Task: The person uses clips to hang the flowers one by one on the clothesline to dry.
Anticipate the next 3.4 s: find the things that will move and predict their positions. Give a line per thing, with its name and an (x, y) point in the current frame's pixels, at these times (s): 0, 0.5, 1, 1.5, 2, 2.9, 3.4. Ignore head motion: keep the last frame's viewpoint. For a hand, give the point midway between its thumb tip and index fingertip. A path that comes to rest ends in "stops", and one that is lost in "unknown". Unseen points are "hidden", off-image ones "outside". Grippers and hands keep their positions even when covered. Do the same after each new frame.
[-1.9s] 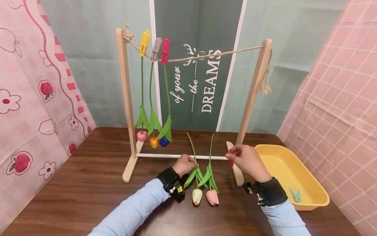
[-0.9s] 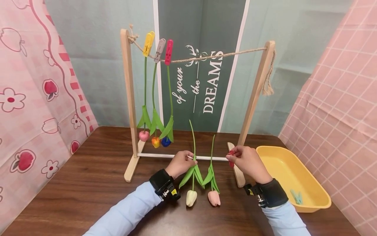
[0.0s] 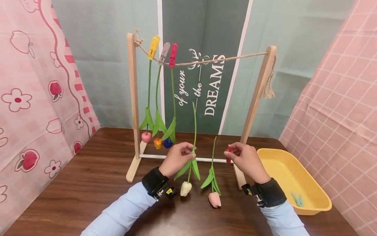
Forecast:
white tulip: (193, 154) (194, 145) (194, 137) (194, 130) (194, 123) (192, 117) (192, 117)
red clothespin: (229, 155) (226, 146) (223, 137) (219, 123) (214, 110) (206, 69) (196, 53)
left hand: (199, 154) (199, 147) (200, 140) (199, 133) (198, 128) (197, 123) (197, 123)
right hand: (231, 154) (228, 146) (225, 136) (221, 121) (216, 108) (210, 62) (200, 43)

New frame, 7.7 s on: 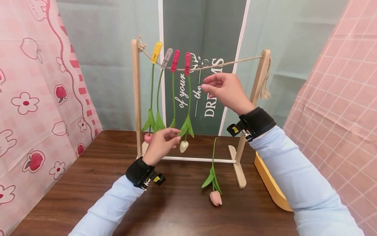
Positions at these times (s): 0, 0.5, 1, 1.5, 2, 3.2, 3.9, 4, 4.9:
left hand: (183, 136) (182, 141) (182, 149) (182, 153) (182, 154) (182, 156) (181, 157) (180, 157) (177, 159)
right hand: (207, 85) (212, 99) (214, 111) (220, 120) (224, 130) (238, 145) (250, 149) (251, 150) (280, 159)

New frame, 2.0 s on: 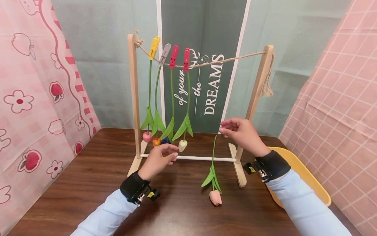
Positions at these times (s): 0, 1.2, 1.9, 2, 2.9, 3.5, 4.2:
left hand: (181, 154) (181, 155) (180, 156) (180, 157) (176, 159) (175, 160) (175, 161)
right hand: (224, 129) (238, 145) (251, 148) (252, 149) (282, 158) (292, 178) (291, 183)

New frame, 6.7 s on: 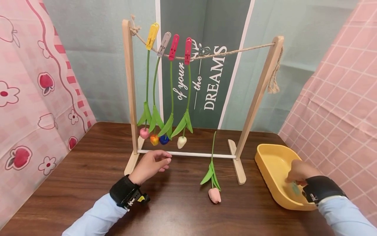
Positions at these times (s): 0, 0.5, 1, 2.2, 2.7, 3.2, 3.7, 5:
light blue clothespin: (296, 188) (292, 177) (286, 169) (262, 158) (257, 159) (253, 160) (250, 160) (246, 162)
left hand: (174, 160) (174, 159) (176, 159) (197, 156) (208, 159) (212, 160) (215, 162) (218, 166)
right hand: (296, 182) (295, 173) (290, 165) (268, 153) (262, 154) (258, 155) (254, 156) (250, 157)

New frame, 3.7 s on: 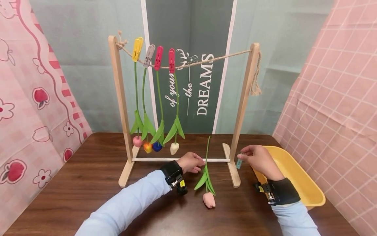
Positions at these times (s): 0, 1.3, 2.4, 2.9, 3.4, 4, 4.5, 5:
pale pink tulip: (206, 170) (206, 170) (203, 166) (201, 164) (198, 160) (197, 149) (198, 138) (197, 131)
light blue clothespin: (240, 162) (237, 164) (233, 161) (230, 160) (228, 153) (228, 138) (228, 127) (226, 116)
left hand: (208, 165) (212, 170) (208, 165) (207, 165) (205, 163) (204, 155) (204, 146) (204, 139)
right hand: (245, 157) (241, 159) (239, 156) (237, 154) (236, 147) (236, 131) (238, 121) (236, 108)

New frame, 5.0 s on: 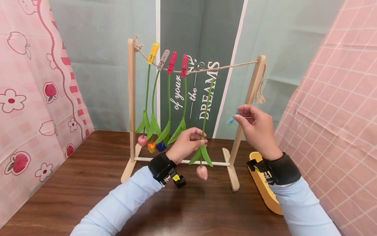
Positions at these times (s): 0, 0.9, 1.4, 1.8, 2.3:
pale pink tulip: (203, 132) (200, 124) (200, 122) (199, 121) hidden
light blue clothespin: (232, 119) (224, 83) (215, 65) (209, 62) hidden
left hand: (210, 140) (206, 132) stops
right hand: (242, 113) (234, 74) (225, 53) (219, 48) unknown

